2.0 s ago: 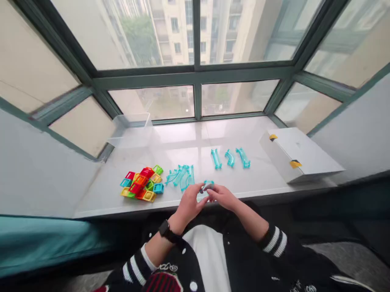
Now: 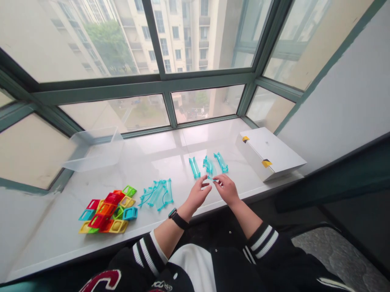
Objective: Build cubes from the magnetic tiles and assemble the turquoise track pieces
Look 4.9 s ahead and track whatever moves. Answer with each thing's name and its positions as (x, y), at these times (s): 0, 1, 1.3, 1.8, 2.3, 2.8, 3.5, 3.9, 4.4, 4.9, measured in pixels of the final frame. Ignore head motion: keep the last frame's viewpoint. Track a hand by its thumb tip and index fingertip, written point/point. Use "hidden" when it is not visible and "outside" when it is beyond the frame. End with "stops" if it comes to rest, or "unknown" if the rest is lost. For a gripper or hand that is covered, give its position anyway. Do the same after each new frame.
left hand: (213, 186)/(208, 175) (216, 174)/(208, 164) (216, 174)/(208, 164) (215, 175)/(207, 165) (214, 181)/(208, 171) (159, 206)/(159, 202) (152, 215)/(154, 213) stops
right hand: (215, 181)/(213, 180) (213, 169)/(211, 169) (213, 170)/(210, 169) (212, 170)/(210, 169) (216, 181)/(214, 175) (212, 182)/(210, 178) (212, 181)/(211, 175) stops

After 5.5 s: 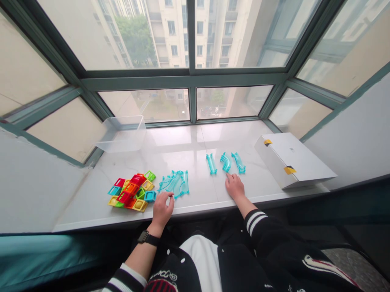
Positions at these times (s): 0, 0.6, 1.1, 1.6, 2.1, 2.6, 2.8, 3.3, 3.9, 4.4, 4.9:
straight turquoise track piece: (186, 182) (187, 182) (198, 187) (198, 187) (200, 188) (206, 191) (207, 191) (208, 195) (210, 191) stops
pile of turquoise track pieces: (173, 183) (179, 182) (190, 187) (188, 188) (188, 186) (185, 184) stops
left hand: (172, 198)/(174, 195) (180, 187)/(174, 176) (188, 192)/(184, 181) (184, 199)/(180, 187) (190, 199)/(191, 190) stops
right hand: (227, 179)/(227, 174) (227, 179)/(227, 174) (229, 181)/(226, 177) (206, 199)/(202, 192) (205, 201)/(202, 200) (215, 204)/(214, 204) (217, 204)/(214, 205) (218, 205)/(217, 206) (217, 203)/(217, 203) stops

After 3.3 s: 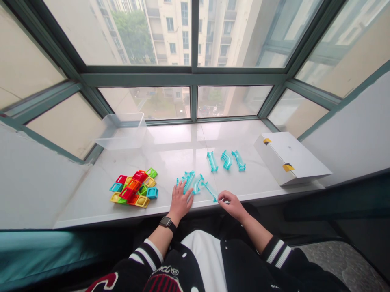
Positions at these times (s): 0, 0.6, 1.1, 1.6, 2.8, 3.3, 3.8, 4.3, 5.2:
straight turquoise track piece: (210, 191) (212, 187) (212, 187) (212, 186) (213, 158) stops
left hand: (192, 196)/(194, 189) (192, 196)/(193, 188) (192, 196)/(192, 187) (191, 196)/(192, 187) (214, 172)/(214, 165) (214, 172)/(213, 165) (214, 172)/(213, 165) (214, 173)/(212, 165) (217, 174)/(211, 164)
right hand: (220, 201)/(219, 201) (219, 198)/(218, 199) (220, 198)/(219, 198) (220, 198)/(218, 196) (220, 168)/(215, 166) (219, 167)/(214, 165) (219, 167)/(214, 165) (218, 167)/(214, 165) (218, 172)/(218, 163)

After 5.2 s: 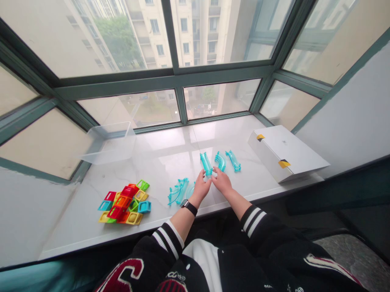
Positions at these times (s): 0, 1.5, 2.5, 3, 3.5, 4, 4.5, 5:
curved turquoise track piece: (192, 193) (192, 193) (196, 195) (197, 193) (205, 190) (205, 190) (215, 189) (222, 188)
left hand: (211, 179)/(205, 169) (169, 206)/(166, 197) (174, 204)/(170, 195) (174, 204)/(169, 194) (174, 204)/(169, 194) (174, 204)/(169, 195) (174, 204)/(169, 194) (200, 209)/(204, 197)
right hand: (213, 176)/(212, 167) (212, 193)/(208, 185) (206, 198)/(200, 194) (206, 193)/(200, 185) (213, 198)/(211, 191) (215, 199)/(211, 199) (225, 198)/(221, 198) (232, 200)/(229, 198)

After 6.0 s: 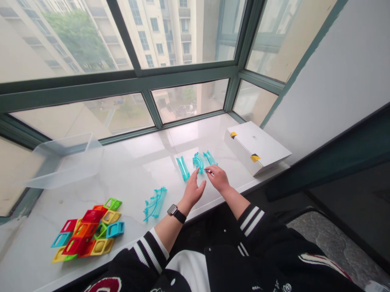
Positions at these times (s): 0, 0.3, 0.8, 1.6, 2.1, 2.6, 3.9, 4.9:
left hand: (204, 180)/(199, 168) (204, 174)/(198, 163) (204, 174)/(198, 164) (205, 174)/(197, 164) (200, 183)/(195, 170) (136, 211)/(133, 204) (153, 221)/(149, 216) (154, 218)/(151, 210)
right hand: (208, 171)/(204, 171) (204, 167)/(200, 167) (204, 168)/(200, 167) (203, 168)/(199, 167) (205, 170)/(201, 163) (208, 191)/(203, 188) (209, 191)/(205, 190) (181, 212)/(177, 204)

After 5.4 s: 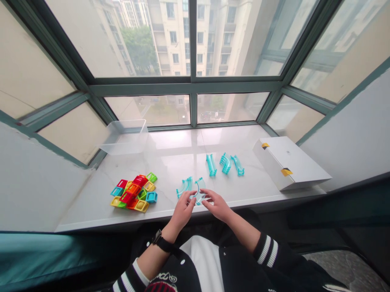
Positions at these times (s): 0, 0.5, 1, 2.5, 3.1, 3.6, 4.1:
curved turquoise track piece: (198, 190) (200, 190) (204, 186) (228, 159) stops
left hand: (196, 198)/(198, 193) (199, 197)/(200, 199) (202, 194)/(201, 194) (231, 173)/(226, 161) stops
right hand: (203, 202)/(199, 190) (204, 207)/(201, 192) (208, 201)/(202, 197) (232, 166)/(229, 166) (231, 166)/(228, 165) (231, 170)/(232, 162) (230, 171)/(231, 163)

